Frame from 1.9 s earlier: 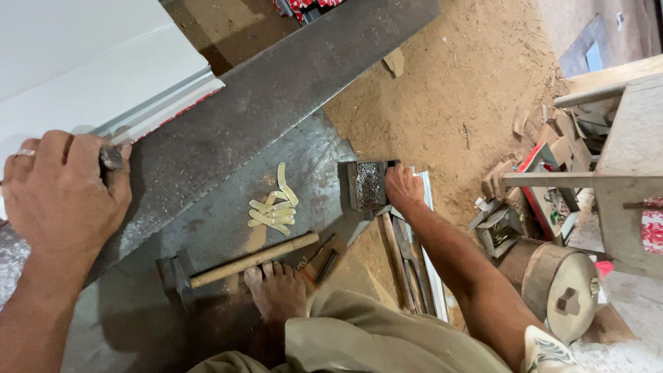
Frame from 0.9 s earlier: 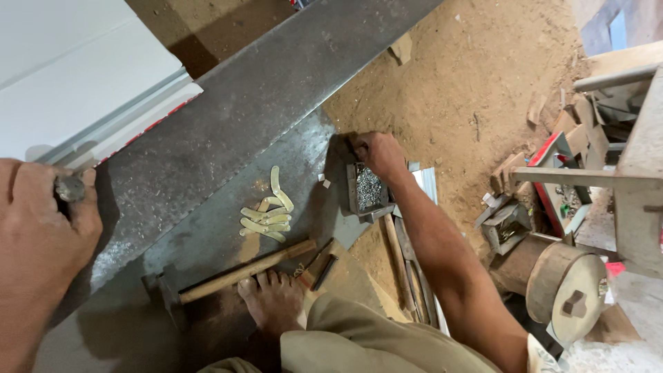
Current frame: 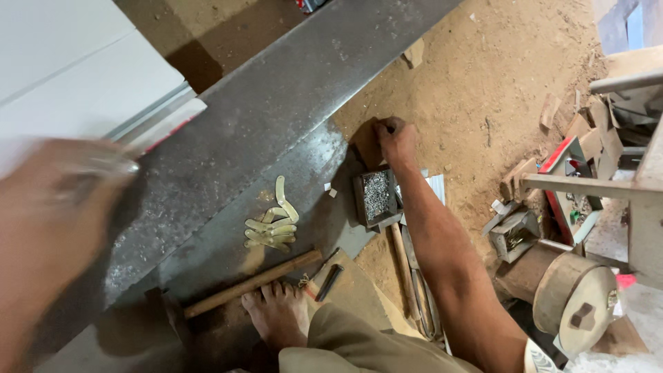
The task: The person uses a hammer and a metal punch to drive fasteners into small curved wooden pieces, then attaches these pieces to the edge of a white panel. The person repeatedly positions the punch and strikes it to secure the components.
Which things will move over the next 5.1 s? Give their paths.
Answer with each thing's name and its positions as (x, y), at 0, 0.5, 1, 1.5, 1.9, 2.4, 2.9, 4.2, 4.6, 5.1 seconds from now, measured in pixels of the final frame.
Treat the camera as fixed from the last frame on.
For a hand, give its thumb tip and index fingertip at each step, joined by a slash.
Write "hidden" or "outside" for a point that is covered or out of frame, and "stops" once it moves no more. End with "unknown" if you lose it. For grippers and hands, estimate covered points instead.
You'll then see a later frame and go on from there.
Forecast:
white metal panel with central rib: (73, 64) (73, 64) (73, 64) (73, 64) (73, 64) (73, 64) (73, 64) outside outside outside
steel punch: (88, 178) (16, 115) outside (246, 240) (240, 244) (233, 250) (225, 255) hidden hidden hidden
small curved yellowish piece: hidden hidden hidden (273, 241) (244, 277) (255, 286) (232, 280) (219, 119) (224, 100) (222, 98)
left hand: (130, 173)/(119, 160) (22, 130)/(32, 116) (73, 154)/(76, 174) (264, 234)/(257, 214) (252, 262)/(240, 231) (261, 280)/(243, 271) (245, 259)/(234, 253) (108, 189)/(81, 201) stops
right hand: (371, 113)/(374, 111) (385, 129)/(388, 127) (297, 195)/(307, 187) (296, 228)/(300, 217) (287, 238)/(277, 228) (279, 250)/(293, 252) (241, 245)/(258, 239) (257, 108)/(254, 88) (246, 101)/(244, 80) (243, 101)/(240, 80)

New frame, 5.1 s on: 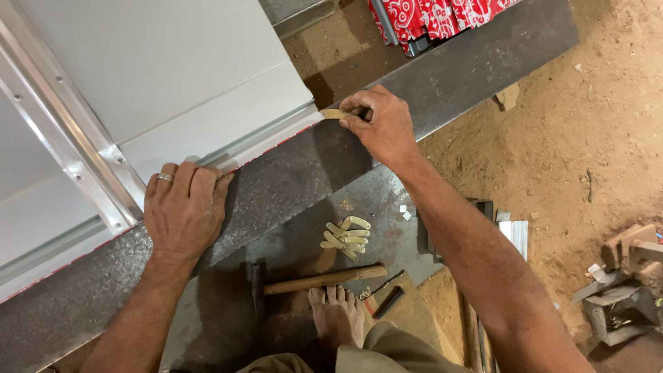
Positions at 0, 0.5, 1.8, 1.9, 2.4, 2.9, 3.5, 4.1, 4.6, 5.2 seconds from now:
white metal panel with central rib: (129, 109) (101, 144) (101, 144) (101, 144) (101, 144) (101, 144) (101, 144) (186, 116) (75, 151) (75, 151)
steel punch: hidden (209, 172) (281, 89) (282, 89) (282, 86) (323, 109) (328, 110) (313, 112) (252, 85) (268, 84)
large wooden-handled hammer: (316, 281) (316, 281) (346, 155) (343, 154) (351, 155) (436, 123) (433, 123) (392, 183) stops
small curved yellowish piece: (334, 114) (330, 142) (330, 142) (330, 142) (330, 142) (330, 142) (330, 142) (320, 155) (304, 165) (304, 165)
left hand: (234, 176)/(213, 180) (226, 149)/(208, 160) (291, 99)/(274, 82) (292, 100)/(276, 83) (291, 99)/(275, 82) (329, 124)/(316, 106) (326, 128)/(316, 110) (325, 145)/(303, 110) (269, 90)/(265, 68) (288, 98)/(265, 81)
right hand: (342, 123)/(343, 106) (337, 218)/(343, 200) (397, 189)/(400, 184) (393, 188)/(396, 182) (399, 186)/(403, 185) (477, 189)/(468, 179) (426, 186)/(427, 186) (422, 198)/(422, 201) (406, 216)/(406, 202) (409, 229)/(405, 211)

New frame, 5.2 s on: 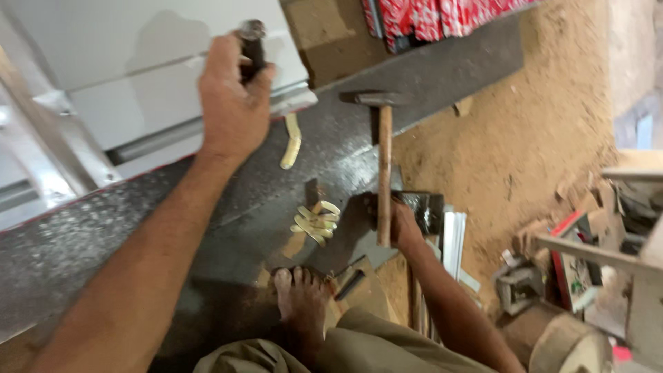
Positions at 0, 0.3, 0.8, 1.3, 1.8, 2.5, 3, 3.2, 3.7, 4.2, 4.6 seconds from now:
steel punch: (252, 49) (247, 39) (250, 36) (255, 47) (258, 46) (285, 67) (302, 83) (304, 84) (301, 90) (245, 45) (247, 47)
large wooden-handled hammer: (384, 161) (384, 161) (384, 161) (384, 161) (384, 161) (384, 161) (400, 153) (404, 151) (371, 135) (402, 140) (511, 104)
left hand: (271, 68)/(249, 45) (265, 66)/(247, 39) (270, 53)/(245, 22) (277, 50)/(256, 21) (282, 50)/(262, 23) (309, 76)/(300, 49) (313, 104)/(305, 79) (311, 104)/(304, 80) (307, 104)/(303, 81) (267, 49)/(252, 38) (266, 54)/(253, 43)
right hand: (369, 217)/(366, 199) (370, 215)/(365, 199) (383, 117)/(384, 109) (314, 101)/(303, 96) (307, 102)/(302, 97) (363, 71)/(364, 67) (399, 184)/(399, 193) (421, 188)/(417, 197) (411, 159)/(401, 168) (381, 181)/(379, 185) (430, 173)/(413, 188)

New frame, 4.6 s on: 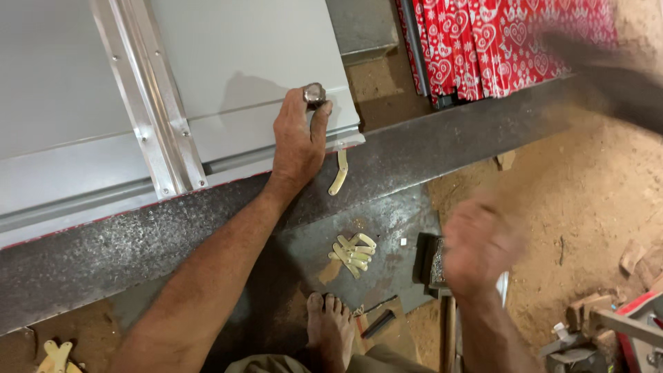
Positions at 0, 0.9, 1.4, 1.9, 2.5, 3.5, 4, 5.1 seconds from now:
white metal panel with central rib: (166, 98) (166, 98) (166, 98) (166, 98) (166, 98) (266, 122) (176, 117) (191, 121)
steel punch: (314, 96) (345, 119) (351, 128) (327, 117) (296, 95) (227, 193) (243, 224) (227, 250)
large wooden-handled hammer: (544, 155) (538, 172) (453, 173) (427, 187) (427, 191) (343, 278) stops
small wooden-handled hammer: (449, 334) (449, 334) (449, 334) (449, 334) (449, 334) (444, 323) (448, 316) (428, 191)
small curved yellowish piece: (341, 172) (341, 172) (341, 172) (341, 172) (341, 172) (342, 183) (340, 211) (331, 222)
left hand: (328, 102)/(319, 94) (356, 136)/(352, 120) (358, 141)/(354, 127) (337, 116)/(334, 107) (303, 91)/(307, 91) (234, 218)/(211, 204) (240, 237)/(254, 185) (221, 263)/(243, 202)
right hand: (465, 217)/(449, 230) (464, 225)/(453, 238) (440, 217)/(438, 230) (453, 220)/(451, 218) (441, 206)/(461, 205) (439, 330)/(452, 322) (446, 322)/(456, 305) (417, 201)/(410, 183)

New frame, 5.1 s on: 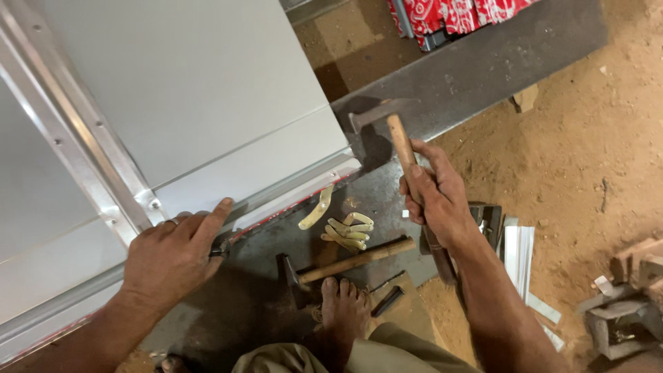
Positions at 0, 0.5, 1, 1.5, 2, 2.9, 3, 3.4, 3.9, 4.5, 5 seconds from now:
white metal panel with central rib: (140, 130) (145, 109) (86, 96) (51, 58) (26, 41) (37, 61) (15, 85) outside outside outside outside
steel punch: (221, 249) (226, 247) (121, 265) (202, 211) (223, 195) (190, 244) (187, 250) (173, 270) (172, 289) (71, 189) outside
small wooden-handled hammer: (409, 166) (419, 207) (304, 171) outside outside (198, 194) hidden hidden hidden hidden hidden
small curved yellowish piece: (318, 208) (322, 220) (326, 222) (332, 224) (330, 221) (312, 204) (310, 202) (303, 195) (325, 176) (166, 10) outside
left hand: (219, 261)/(226, 199) (222, 260)/(234, 203) (153, 278)/(132, 229) (221, 224)/(186, 206) (233, 203)/(204, 188) (223, 221)/(201, 213) (212, 238)/(188, 232) (183, 272)/(164, 269) (174, 286)/(155, 280) (82, 182)/(58, 191) outside
right hand: (412, 171)/(404, 149) (422, 220)/(425, 197) (349, 191)/(338, 156) outside outside (227, 171)/(235, 154) (289, 170)/(301, 159) (308, 188)/(324, 189) (277, 245)/(296, 246) (328, 142)/(338, 136) (328, 153)/(346, 154)

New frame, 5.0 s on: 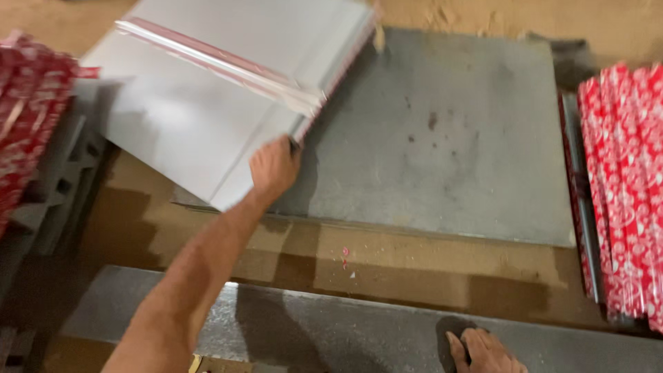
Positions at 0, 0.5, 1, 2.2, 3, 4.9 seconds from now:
white metal panel with central rib: (223, 73) (225, 68) (342, 95) (335, 221) (330, 228) hidden
steel punch: (293, 145) (316, 112) (334, 117) outside hidden outside
small curved yellowish piece: (379, 36) hidden hidden outside hidden hidden
left hand: (302, 146)/(291, 149) (314, 116)/(308, 111) (337, 134)/(331, 120) outside outside outside
right hand: (453, 333)/(472, 347) (436, 338)/(455, 349) (416, 319)/(433, 328) outside outside unknown

